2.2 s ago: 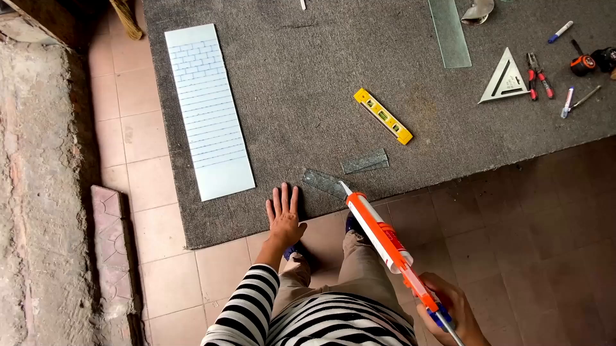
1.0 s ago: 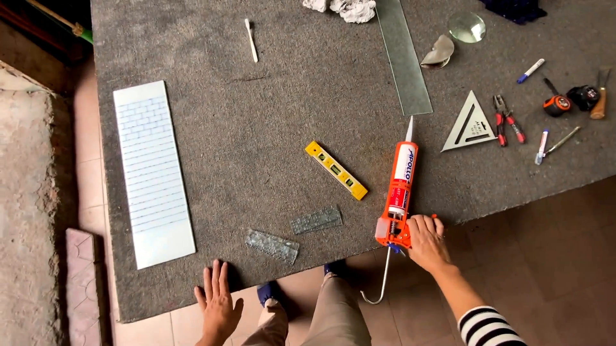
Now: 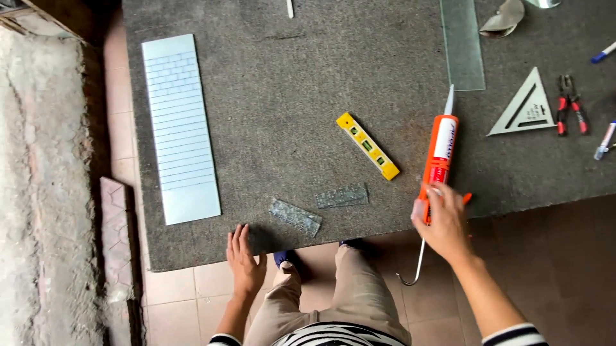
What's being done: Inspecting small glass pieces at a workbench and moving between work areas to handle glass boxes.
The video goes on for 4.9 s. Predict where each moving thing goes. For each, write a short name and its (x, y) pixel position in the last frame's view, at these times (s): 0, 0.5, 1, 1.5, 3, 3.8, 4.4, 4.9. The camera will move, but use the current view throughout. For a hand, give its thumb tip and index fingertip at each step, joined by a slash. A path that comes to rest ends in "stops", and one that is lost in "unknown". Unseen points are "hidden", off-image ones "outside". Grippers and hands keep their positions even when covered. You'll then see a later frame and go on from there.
small patterned glass strip: (342, 196) (342, 196) (342, 196) (354, 211) (357, 217) (299, 207) stops
left hand: (260, 254)/(247, 227) (329, 212)/(308, 186) (334, 211)/(311, 186) (342, 216)/(325, 187) (336, 226)/(329, 197) (259, 217)/(257, 211) stops
right hand: (415, 215)/(423, 185) (370, 207)/(373, 185) (369, 224)/(376, 194) (376, 242)/(380, 232) (378, 239)/(381, 232) (313, 222)/(315, 215) stops

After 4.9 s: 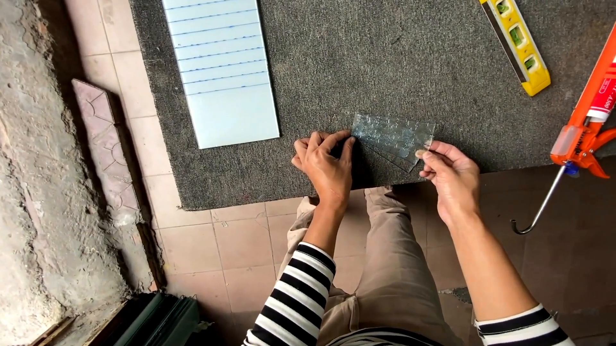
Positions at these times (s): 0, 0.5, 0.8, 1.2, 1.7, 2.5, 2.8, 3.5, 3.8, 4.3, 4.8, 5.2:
right hand: (424, 154)/(427, 144) (424, 155)/(428, 145) (424, 158)/(429, 147) (425, 156)/(430, 143) (433, 152)/(430, 142) (432, 148)/(431, 140) (429, 150)/(431, 142) (428, 151)/(432, 144) (428, 151)/(432, 144) (421, 156)/(413, 137) (442, 161)/(443, 147) (428, 161)/(436, 151)

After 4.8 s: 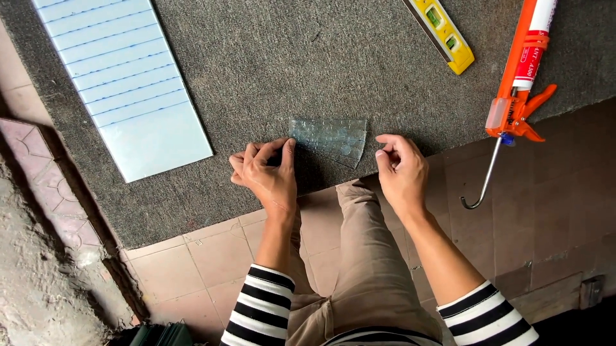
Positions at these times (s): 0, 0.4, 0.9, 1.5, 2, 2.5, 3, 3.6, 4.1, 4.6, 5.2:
right hand: (381, 154)/(379, 141) (368, 156)/(373, 145) (367, 152)/(373, 146) (365, 148)/(371, 147) (363, 150)/(368, 148) (364, 149)/(367, 148) (363, 150)/(368, 150) (371, 150)/(370, 150) (371, 151)/(371, 149) (366, 152)/(371, 151) (366, 153)/(369, 151)

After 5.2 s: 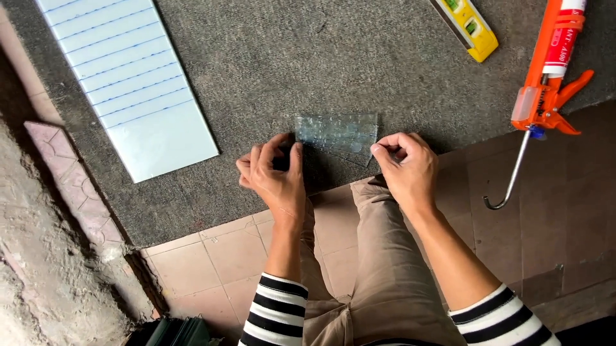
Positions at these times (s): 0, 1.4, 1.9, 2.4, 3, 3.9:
left hand: (300, 145)/(288, 138) (294, 143)/(290, 142) (300, 140)/(298, 141) (300, 139)/(299, 141) (302, 140)/(301, 141) (311, 133)/(302, 141)
right hand: (375, 149)/(379, 147) (377, 150)/(378, 145) (384, 150)/(383, 145) (388, 146)/(388, 143) (385, 146)/(386, 145) (380, 144)/(391, 150)

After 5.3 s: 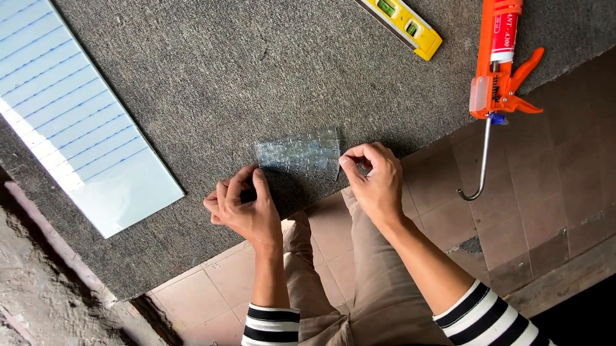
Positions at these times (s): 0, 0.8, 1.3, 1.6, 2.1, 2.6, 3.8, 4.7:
small patterned glass strip: (297, 149) (297, 149) (297, 149) (298, 149) (303, 165) (305, 179) (303, 182) outside
layered patterned glass piece: (298, 164) (298, 164) (298, 164) (299, 164) (303, 179) (306, 193) (307, 202) outside
left hand: (260, 171)/(256, 170) (262, 171)/(257, 170) (256, 176)/(255, 170) (255, 182)/(257, 173) (265, 198)/(263, 187) (266, 216)/(267, 203) (222, 236)/(252, 214) unknown
right hand: (341, 158)/(346, 160) (341, 158)/(345, 160) (352, 173)/(351, 162) (347, 178)/(346, 165) (355, 191)/(349, 181) (345, 208)/(346, 195) (360, 217)/(351, 203) outside

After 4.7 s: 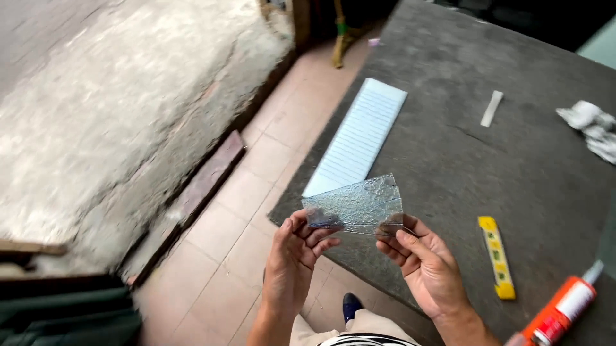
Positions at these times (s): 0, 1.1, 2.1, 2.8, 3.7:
small patterned glass strip: (351, 197) (88, 24) outside outside outside
layered patterned glass piece: (353, 217) (90, 32) outside outside outside
left hand: (289, 221)/(313, 210) (3, 24)/(33, 28) outside outside outside
right hand: (399, 234)/(392, 216) (135, 33)/(135, 28) outside outside outside

